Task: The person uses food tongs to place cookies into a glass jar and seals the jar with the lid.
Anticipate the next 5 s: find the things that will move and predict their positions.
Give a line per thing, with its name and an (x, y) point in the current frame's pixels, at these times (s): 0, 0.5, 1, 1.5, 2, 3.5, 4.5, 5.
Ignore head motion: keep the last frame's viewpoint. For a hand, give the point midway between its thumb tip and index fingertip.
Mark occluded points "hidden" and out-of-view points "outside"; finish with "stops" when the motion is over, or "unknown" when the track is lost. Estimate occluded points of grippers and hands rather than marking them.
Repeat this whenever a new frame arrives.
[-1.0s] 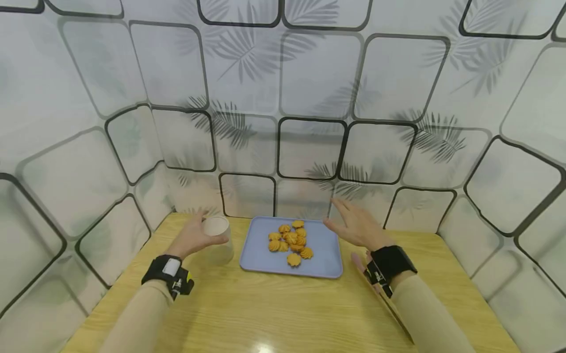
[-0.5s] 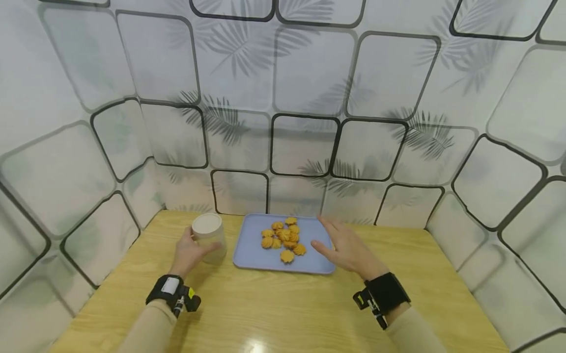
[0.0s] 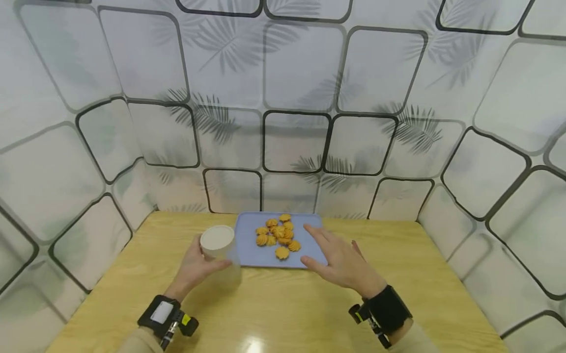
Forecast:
clear glass jar: (221, 258) (272, 282) (276, 291) (276, 293) (274, 291) (271, 289) (275, 291) (277, 290)
white round jar lid: (218, 238) (272, 267) (278, 277) (278, 279) (276, 276) (273, 274) (277, 276) (296, 271)
left hand: (221, 249) (275, 276) (285, 285) stops
right hand: (302, 243) (272, 262) (268, 276) (269, 281) (266, 280) (261, 271) (266, 287) (289, 275)

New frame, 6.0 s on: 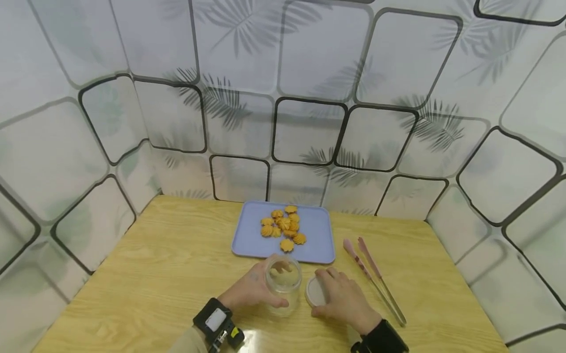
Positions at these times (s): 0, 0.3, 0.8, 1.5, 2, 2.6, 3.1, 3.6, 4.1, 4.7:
pink food tongs: (373, 276) (373, 276) (367, 269) (321, 255) (310, 256) (309, 256) (318, 254) (319, 271) (316, 280) (321, 274)
golden flower-shaped cookie: (287, 245) (287, 245) (287, 245) (287, 245) (287, 243) (287, 242) (293, 237) (287, 249) (280, 257) (280, 267)
right hand: (313, 292) (334, 267) (373, 280) (330, 261) (317, 262) (320, 261) (330, 260) (335, 279) (330, 286) (335, 279)

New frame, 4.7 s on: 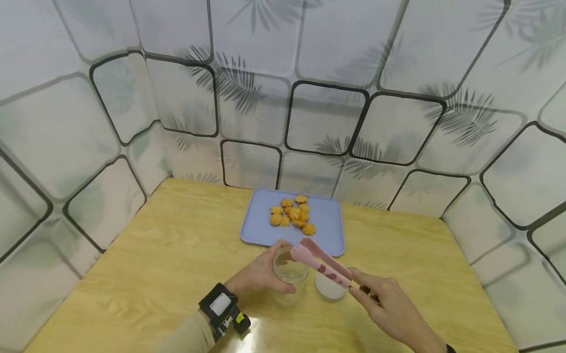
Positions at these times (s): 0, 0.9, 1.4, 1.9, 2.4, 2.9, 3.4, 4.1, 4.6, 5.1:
pink food tongs: (335, 273) (332, 243) (332, 242) (339, 249) (340, 266) (326, 277) (326, 278) (324, 277) (339, 242) (323, 233)
golden flower-shaped cookie: (290, 260) (289, 272) (290, 272) (289, 272) (288, 271) hidden hidden hidden hidden hidden
golden flower-shaped cookie: (309, 229) (309, 229) (312, 227) (317, 232) (301, 239) (288, 256) (289, 257) hidden hidden hidden
right hand: (346, 275) (338, 247) (342, 247) (349, 253) (351, 272) (340, 281) (341, 284) (339, 284) (352, 255) (337, 241)

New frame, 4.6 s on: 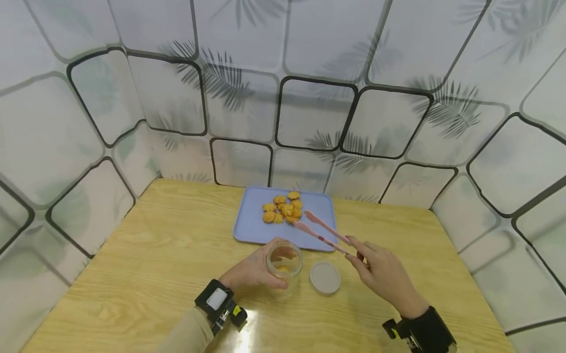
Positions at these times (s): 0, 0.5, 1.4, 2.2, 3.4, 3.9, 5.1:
pink food tongs: (332, 237) (316, 229) (315, 233) (326, 246) (325, 272) (325, 272) (315, 227)
golden flower-shaped cookie: (293, 220) (293, 220) (291, 224) (292, 224) (282, 249) hidden hidden
right hand: (345, 250) (330, 236) (327, 240) (337, 254) (339, 280) (339, 280) (326, 233)

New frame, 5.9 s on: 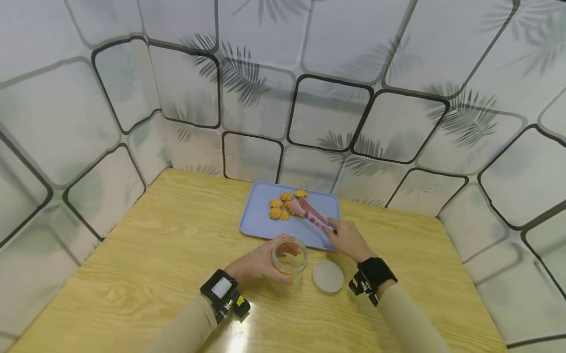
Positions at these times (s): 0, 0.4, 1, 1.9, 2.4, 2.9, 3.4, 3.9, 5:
pink food tongs: (317, 219) (315, 220) (313, 223) (327, 231) (333, 255) (326, 271) (326, 273) (326, 273) (293, 224)
golden flower-shaped cookie: (294, 208) (293, 209) (291, 216) (300, 219) (295, 235) (286, 253) (286, 257) hidden hidden
right hand: (323, 225) (323, 226) (323, 229) (340, 241) (346, 266) (340, 280) (339, 283) (340, 282) (302, 228)

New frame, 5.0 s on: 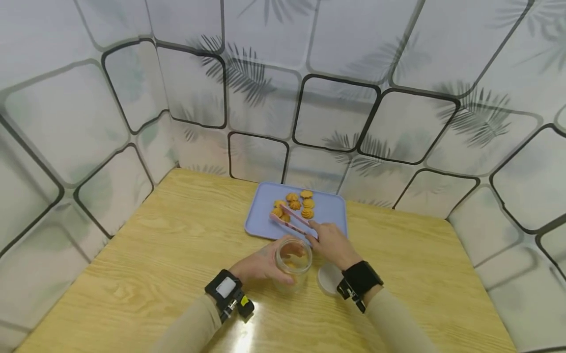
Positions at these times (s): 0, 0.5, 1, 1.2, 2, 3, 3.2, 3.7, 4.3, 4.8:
pink food tongs: (298, 225) (297, 221) (302, 223) (306, 224) (335, 265) (328, 273) (328, 272) (333, 244) (306, 233) (304, 229)
golden flower-shaped cookie: (277, 213) (278, 211) (281, 211) (284, 209) (301, 242) (294, 252) hidden hidden hidden hidden
right hand: (307, 229) (303, 225) (308, 228) (315, 230) (348, 274) (343, 283) (343, 282) (343, 251) (315, 237) (312, 233)

